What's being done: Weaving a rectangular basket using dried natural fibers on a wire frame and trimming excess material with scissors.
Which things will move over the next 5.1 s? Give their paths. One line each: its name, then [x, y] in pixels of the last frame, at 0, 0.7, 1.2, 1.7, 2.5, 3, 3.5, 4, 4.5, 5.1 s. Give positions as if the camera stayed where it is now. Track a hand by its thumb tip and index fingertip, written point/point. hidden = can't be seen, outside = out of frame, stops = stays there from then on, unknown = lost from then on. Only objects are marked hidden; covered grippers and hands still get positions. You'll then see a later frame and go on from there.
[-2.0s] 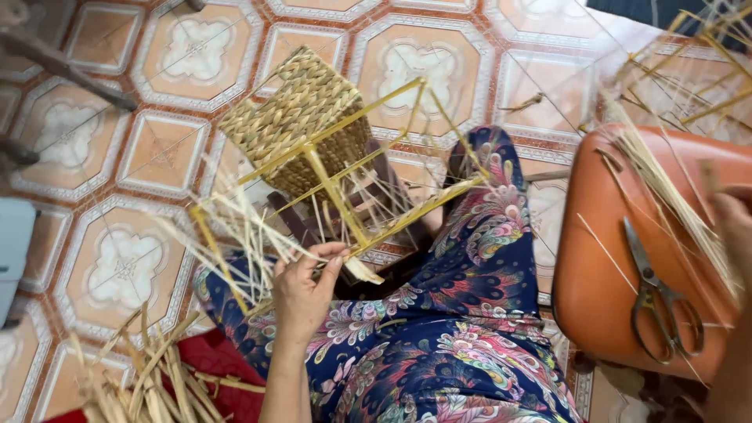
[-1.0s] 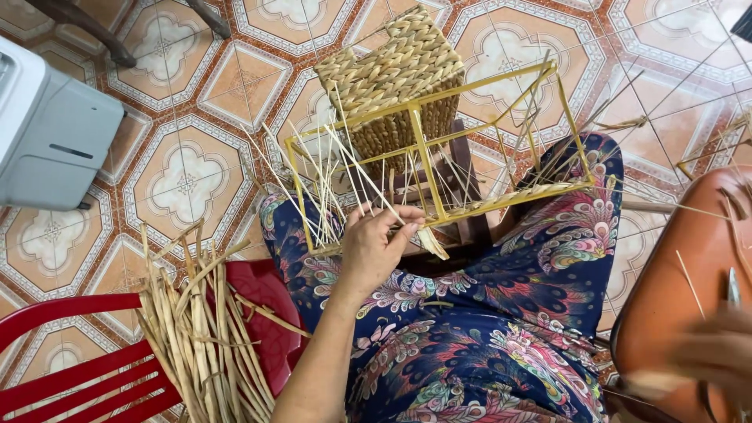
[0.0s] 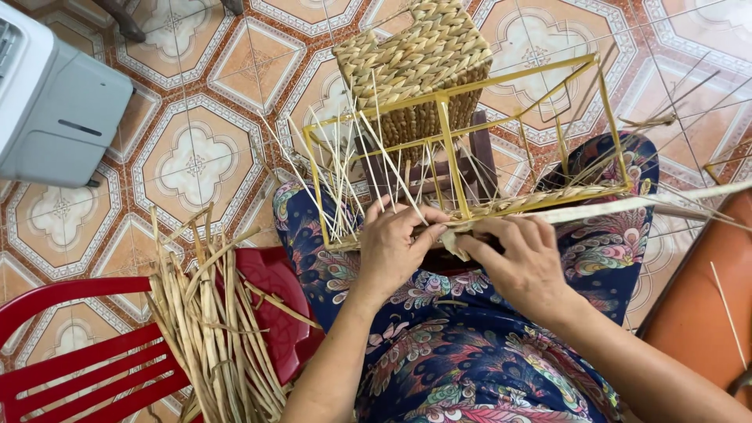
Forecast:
long flat dried fiber strip: [599, 208] [591, 206] [536, 250] [442, 101] [448, 100] [442, 87] [432, 95] [428, 96] [470, 140] [414, 145]
left hand: [446, 227]/[442, 222] [442, 224]/[440, 221] [443, 222]/[437, 222] [444, 220]/[435, 220] [447, 219]/[435, 217] [447, 219]/[437, 221] [445, 219]/[436, 214] [447, 219]/[436, 214] [449, 229]/[433, 208] [445, 217]/[435, 216]
right hand: [482, 248]/[464, 236] [473, 235]/[474, 207] [463, 198]/[450, 188] [444, 115]/[433, 116] [447, 50]/[444, 56] [459, 87]/[452, 96] [443, 169]/[438, 149] [458, 179]/[453, 166] [450, 188]/[443, 179] [467, 203]/[453, 179]

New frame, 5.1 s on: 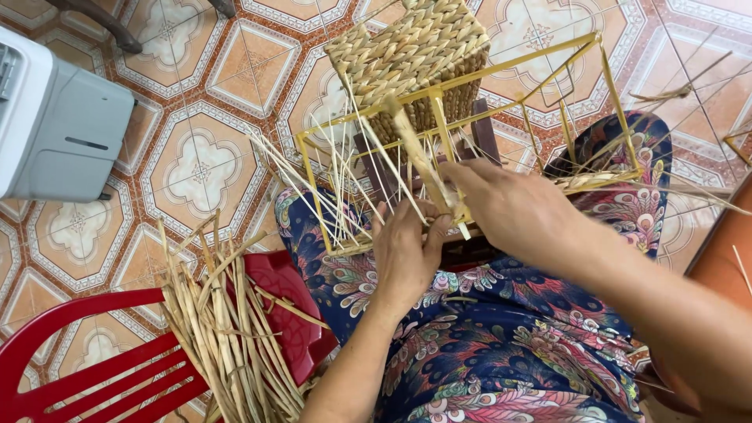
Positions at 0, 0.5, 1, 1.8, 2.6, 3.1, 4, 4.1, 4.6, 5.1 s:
yellow rectangular wire basket frame: [448, 155] [455, 154] [455, 155] [454, 156] [453, 156] [476, 151] [449, 164] [446, 159] [446, 161] [445, 154]
long flat dried fiber strip: [414, 147] [424, 153] [479, 327] [597, 294] [600, 343] [493, 257] [543, 327] [539, 323] [449, 168] [438, 105]
left hand: [449, 220]/[439, 219] [448, 217]/[437, 225] [448, 215]/[437, 224] [443, 233]/[450, 217] [441, 228]/[449, 203] [595, 331]/[622, 325] [473, 254]/[476, 228] [457, 239]/[460, 207] [462, 227]/[449, 223] [460, 217]/[445, 213]
right hand: [471, 206]/[455, 182] [478, 268]/[475, 262] [487, 271]/[464, 257] [645, 316]/[621, 307] outside [578, 342]/[556, 324] [512, 276]/[508, 245] [501, 291]/[495, 254] [457, 150]/[449, 144] [450, 42]/[448, 1]

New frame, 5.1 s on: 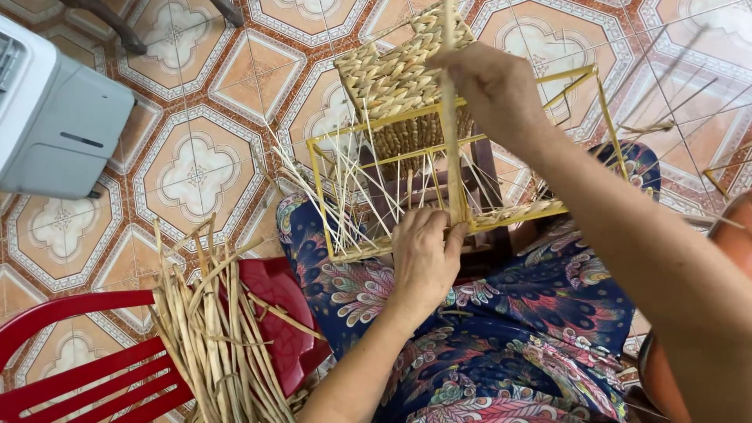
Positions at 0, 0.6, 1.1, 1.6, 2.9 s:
long flat dried fiber strip: [450, 118] [446, 143] [444, 124] [437, 133] [445, 194]
left hand: [464, 226]/[449, 221] [466, 236]/[450, 222] [464, 237]/[448, 217] [459, 241]/[446, 216] [461, 242]/[448, 212]
right hand: [462, 61]/[463, 25] [455, 129]/[448, 135] [434, 107]/[429, 115] [444, 136]/[439, 141] [452, 197]/[449, 175]

